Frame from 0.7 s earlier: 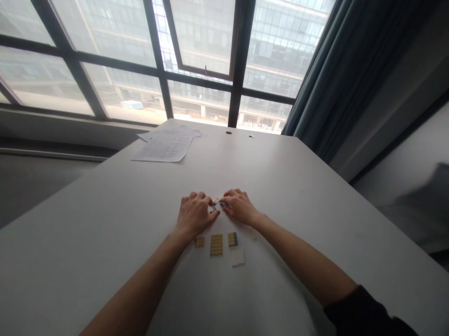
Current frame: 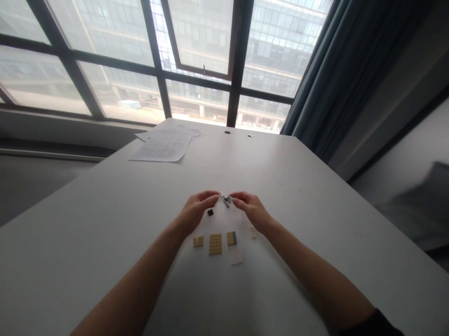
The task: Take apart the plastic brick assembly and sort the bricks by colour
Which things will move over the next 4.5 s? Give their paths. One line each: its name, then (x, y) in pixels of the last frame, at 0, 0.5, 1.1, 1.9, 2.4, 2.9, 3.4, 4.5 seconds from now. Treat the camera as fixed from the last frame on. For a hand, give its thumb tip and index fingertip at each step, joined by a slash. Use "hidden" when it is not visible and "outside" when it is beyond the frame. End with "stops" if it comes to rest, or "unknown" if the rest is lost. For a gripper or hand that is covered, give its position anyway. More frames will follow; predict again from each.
long grey brick: (227, 203) (227, 203) (227, 203) (227, 203) (227, 203) (226, 202) (240, 214) (243, 233)
left hand: (219, 198)/(221, 198) (230, 221)/(230, 218) (227, 219)/(229, 221) (227, 221)/(230, 224) (212, 205)/(215, 205) (202, 201)/(205, 201) stops
right hand: (232, 200)/(228, 198) (238, 220)/(235, 217) (237, 223)/(233, 222) (235, 223)/(232, 223) (240, 212)/(235, 207) (229, 206)/(222, 200) (242, 219)/(237, 212) (236, 206)/(234, 194)

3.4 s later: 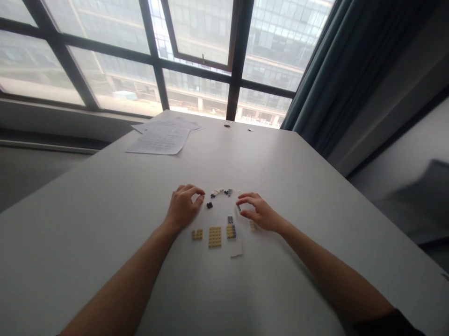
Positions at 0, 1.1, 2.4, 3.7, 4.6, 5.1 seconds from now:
long grey brick: (239, 208) (242, 227) stops
long grey brick: (230, 192) (230, 192) (245, 226) stops
long white brick: (241, 194) (241, 194) (241, 194) (242, 194) (254, 222) (249, 225)
left hand: (202, 196)/(204, 196) (202, 197)/(204, 197) (203, 197)/(205, 198) (203, 197)/(205, 197) (226, 211)/(227, 209) (243, 232)/(242, 231)
right hand: (241, 213)/(236, 206) (235, 200)/(233, 188) (248, 232)/(240, 219) (248, 199)/(241, 189) (255, 224)/(252, 214) (251, 231)/(247, 220)

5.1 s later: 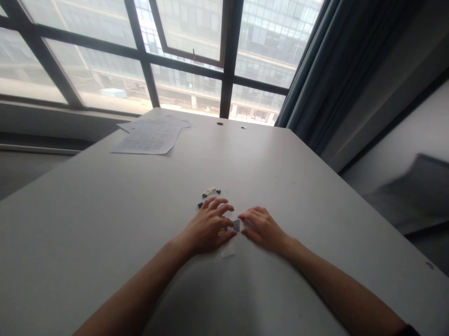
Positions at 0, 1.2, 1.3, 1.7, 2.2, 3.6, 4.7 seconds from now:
wide white brick: hidden (255, 213) (255, 213) (247, 221) (246, 224) stops
left hand: (235, 233)/(234, 231) (198, 194)/(197, 196) (189, 190)/(188, 192) stops
right hand: (244, 230)/(239, 220) (260, 218)/(254, 211) (259, 219)/(252, 211) (251, 226)/(245, 217) stops

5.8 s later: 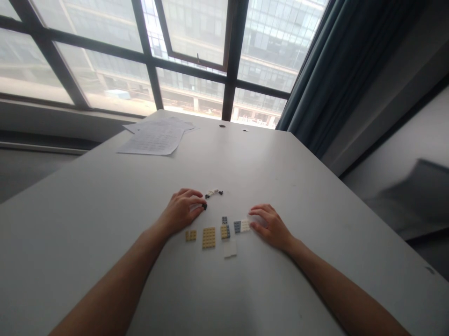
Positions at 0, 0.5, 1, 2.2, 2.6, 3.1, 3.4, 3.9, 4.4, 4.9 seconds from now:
black square brick: (204, 206) (203, 205) (202, 203) (215, 206) (236, 204) (235, 216) stops
left hand: (203, 207)/(206, 205) (204, 208)/(205, 205) (202, 206)/(204, 204) (199, 198)/(202, 197) (199, 198)/(202, 198) (200, 198)/(202, 199) (200, 199)/(202, 199) (199, 198)/(202, 198) (204, 202)/(208, 196) (205, 203)/(203, 200)
right hand: (252, 223)/(249, 216) (252, 223)/(249, 216) (252, 223)/(249, 217) (216, 206)/(213, 204) (238, 203)/(234, 205) (239, 214)/(233, 217) (241, 216)/(234, 218) (245, 212)/(236, 212) (243, 212)/(235, 210) (226, 197)/(225, 194)

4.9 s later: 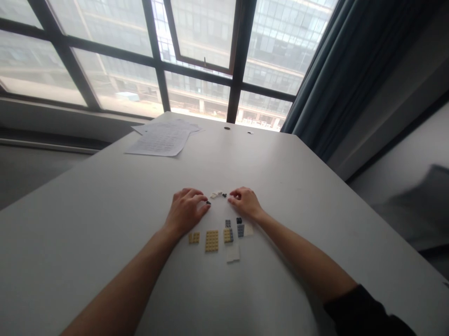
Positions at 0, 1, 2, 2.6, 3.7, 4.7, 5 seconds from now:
small black brick: (208, 203) (213, 205) (231, 212) (232, 212) (235, 214) stops
small black brick: (224, 195) (235, 203) (236, 213) (237, 213) stops
small cream-white brick: (220, 194) (220, 194) (220, 194) (220, 194) (220, 194) (221, 194) (234, 195)
left hand: (209, 205)/(207, 202) (211, 205)/(212, 207) (228, 212)/(229, 213) (231, 211)/(232, 214) (220, 196)/(220, 196) (213, 202)/(214, 203) (216, 204)/(217, 207)
right hand: (230, 199)/(229, 196) (238, 204)/(232, 203) (238, 210)/(236, 210) (238, 210)/(236, 211) (241, 206)/(241, 208) (223, 194)/(219, 194) (236, 195)/(233, 196)

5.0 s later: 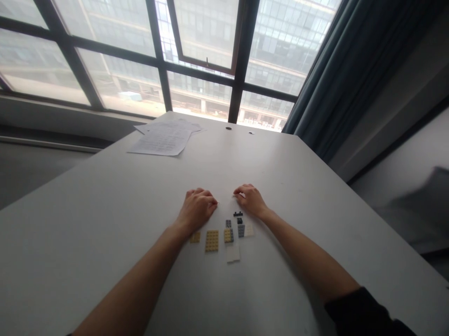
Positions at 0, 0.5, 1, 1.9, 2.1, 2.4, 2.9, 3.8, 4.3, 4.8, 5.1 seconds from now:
small black brick: (236, 215) (236, 215) (236, 215) (236, 215) (236, 215) (236, 215) (236, 215) (236, 215) (255, 214) (294, 216) (287, 215)
small white brick: hidden (227, 204) (252, 211) (260, 233) (253, 243) stops
small cream-white brick: (234, 195) (241, 205) (249, 217) (249, 217) (249, 217) (249, 217) (253, 215) (290, 209) stops
left hand: (216, 204)/(218, 206) (214, 198)/(219, 195) (209, 195)/(213, 193) (208, 195)/(211, 194) (206, 194)/(209, 194) (200, 195)/(204, 193) (195, 208)/(201, 205) stops
right hand: (236, 196)/(234, 196) (234, 204)/(229, 203) (257, 211)/(254, 211) (264, 234)/(261, 235) (257, 246)/(254, 247) (262, 240)/(257, 237) (262, 223)/(253, 218) (231, 230)/(235, 216) (252, 227)/(253, 216) (296, 225)/(294, 216) (289, 225)/(287, 216)

